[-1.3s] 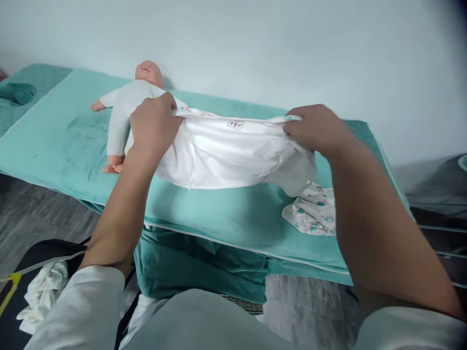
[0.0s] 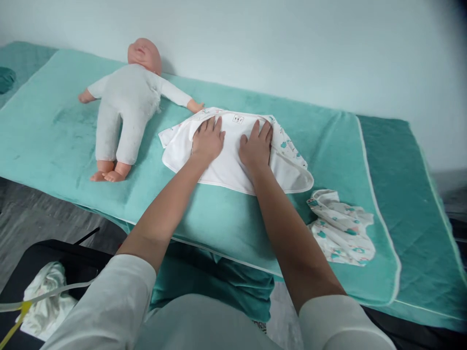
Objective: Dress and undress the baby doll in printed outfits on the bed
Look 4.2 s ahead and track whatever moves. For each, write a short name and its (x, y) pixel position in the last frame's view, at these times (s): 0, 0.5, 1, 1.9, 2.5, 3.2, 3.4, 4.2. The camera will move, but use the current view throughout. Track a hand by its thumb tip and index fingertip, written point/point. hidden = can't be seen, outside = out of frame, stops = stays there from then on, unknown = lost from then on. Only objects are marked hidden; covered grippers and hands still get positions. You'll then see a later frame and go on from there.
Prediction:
white printed baby shirt: (231, 154) (228, 155) (229, 155) (221, 156) (222, 156) (221, 155) stops
left hand: (223, 132)/(219, 118) (222, 144)/(215, 130) (222, 162)/(219, 148) (171, 152)/(170, 138) (167, 150)/(160, 136) (164, 145)/(157, 128) (180, 161)/(186, 147) (187, 176)/(197, 172)
right hand: (246, 138)/(259, 122) (237, 143)/(240, 131) (232, 131)/(240, 118) (222, 147)/(225, 135) stops

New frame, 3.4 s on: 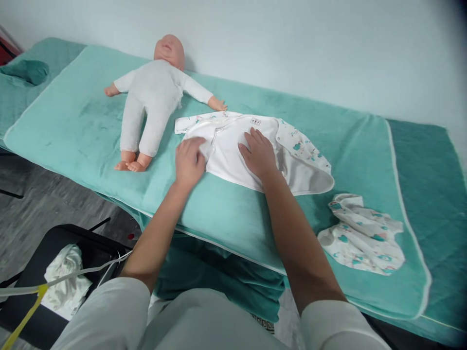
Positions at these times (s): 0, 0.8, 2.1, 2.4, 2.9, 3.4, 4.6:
white printed baby shirt: (239, 151) (236, 151) (253, 150) (256, 152) (255, 152) (254, 151) (259, 152)
left hand: (199, 155)/(206, 142) (205, 170)/(215, 166) (207, 168)/(212, 167) (204, 167)/(212, 167) (203, 167)/(210, 165) stops
right hand: (242, 145)/(244, 133) (240, 146)/(243, 133) (216, 166)/(210, 155) (320, 146)/(321, 137) (335, 158)/(348, 152) (331, 159)/(343, 155) (291, 159)/(293, 149)

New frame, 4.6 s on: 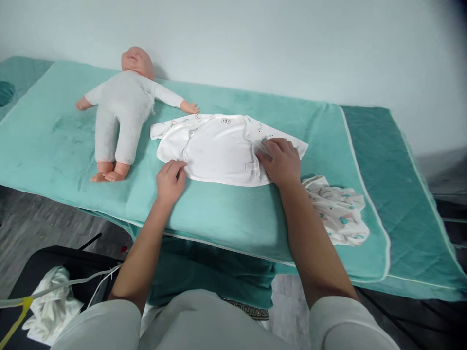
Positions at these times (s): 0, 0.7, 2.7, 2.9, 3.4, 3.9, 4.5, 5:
white printed baby shirt: (222, 150) (224, 147) (252, 161) (252, 161) (252, 161) (194, 153) (196, 158) (192, 154)
baby doll with white cloth body: (125, 101) (125, 101) (219, 123) (226, 135) (227, 144) (233, 141) (235, 145) (237, 148)
left hand: (180, 169)/(187, 166) (181, 169)/(187, 166) (205, 147)/(198, 125) (218, 157)/(207, 135) (216, 148)/(209, 139) (182, 126)/(182, 130) (180, 130)/(182, 130) (177, 125)/(179, 128)
right hand: (261, 153)/(263, 143) (273, 136)/(273, 125) (236, 89)/(239, 91) (239, 103)/(249, 91) (185, 129)/(187, 122) (194, 118)/(196, 113) (194, 123)/(201, 124) (200, 127)/(208, 124)

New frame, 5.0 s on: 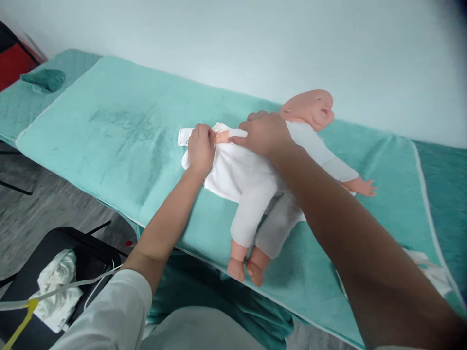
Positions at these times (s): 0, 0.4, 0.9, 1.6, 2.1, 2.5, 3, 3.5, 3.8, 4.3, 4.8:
white printed baby shirt: (225, 171) (224, 172) (227, 170) (212, 144) (235, 149) (243, 157) (254, 160) (245, 158) (243, 158) (242, 158) (246, 174)
baby doll with white cloth body: (276, 170) (276, 166) (282, 156) (265, 152) (262, 152) (261, 156) (262, 157) (261, 158) (261, 157) stops
left hand: (209, 132)/(211, 136) (219, 132)/(216, 131) (223, 138)/(224, 137) (247, 125)/(247, 128) (268, 174)/(273, 176) (243, 198)/(232, 181) (279, 202)/(274, 201) (188, 141)/(186, 124) (182, 140)/(182, 126) (174, 140)/(179, 126) (277, 129)/(295, 116)
right hand: (234, 138)/(243, 136) (249, 123)/(247, 120) (324, 149)/(321, 145) (287, 157)/(296, 139) (286, 159)/(294, 141) (286, 157)/(294, 140) (290, 157)/(293, 141) (289, 158)/(292, 142) (290, 157)/(293, 144) (288, 160)/(294, 142) (291, 166)/(296, 158)

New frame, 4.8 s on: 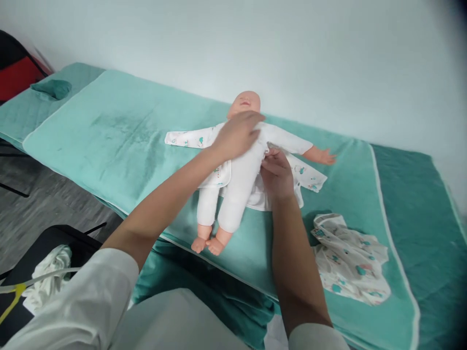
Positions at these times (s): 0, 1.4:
white printed baby shirt: (223, 167) (278, 175)
baby doll with white cloth body: (238, 154) (231, 147)
left hand: (249, 132)/(264, 122) (273, 145)/(279, 139)
right hand: (261, 161)/(267, 156) (350, 151)/(327, 159)

